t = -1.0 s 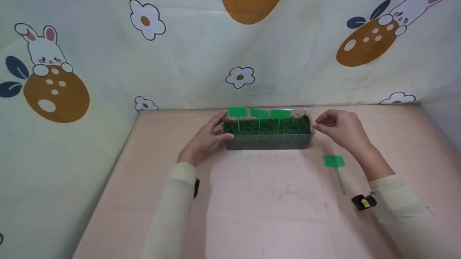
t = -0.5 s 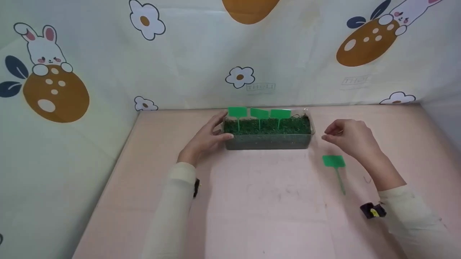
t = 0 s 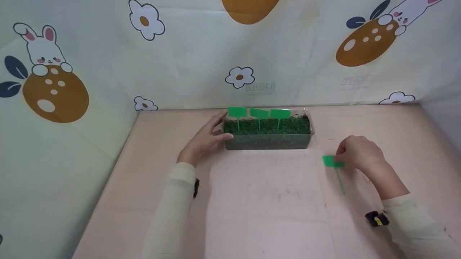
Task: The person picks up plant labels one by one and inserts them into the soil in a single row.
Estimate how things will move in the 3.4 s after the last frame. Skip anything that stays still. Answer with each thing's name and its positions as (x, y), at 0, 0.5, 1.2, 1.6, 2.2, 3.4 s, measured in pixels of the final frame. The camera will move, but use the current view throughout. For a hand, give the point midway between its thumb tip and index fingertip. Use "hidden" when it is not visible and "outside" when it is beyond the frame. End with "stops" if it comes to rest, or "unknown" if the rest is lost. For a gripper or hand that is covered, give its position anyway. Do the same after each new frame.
green plant label: (334, 164) (330, 164) (324, 161) (325, 150) (331, 114) (299, 117)
right hand: (333, 162) (335, 170) (331, 168) (331, 158) (322, 123) (296, 120)

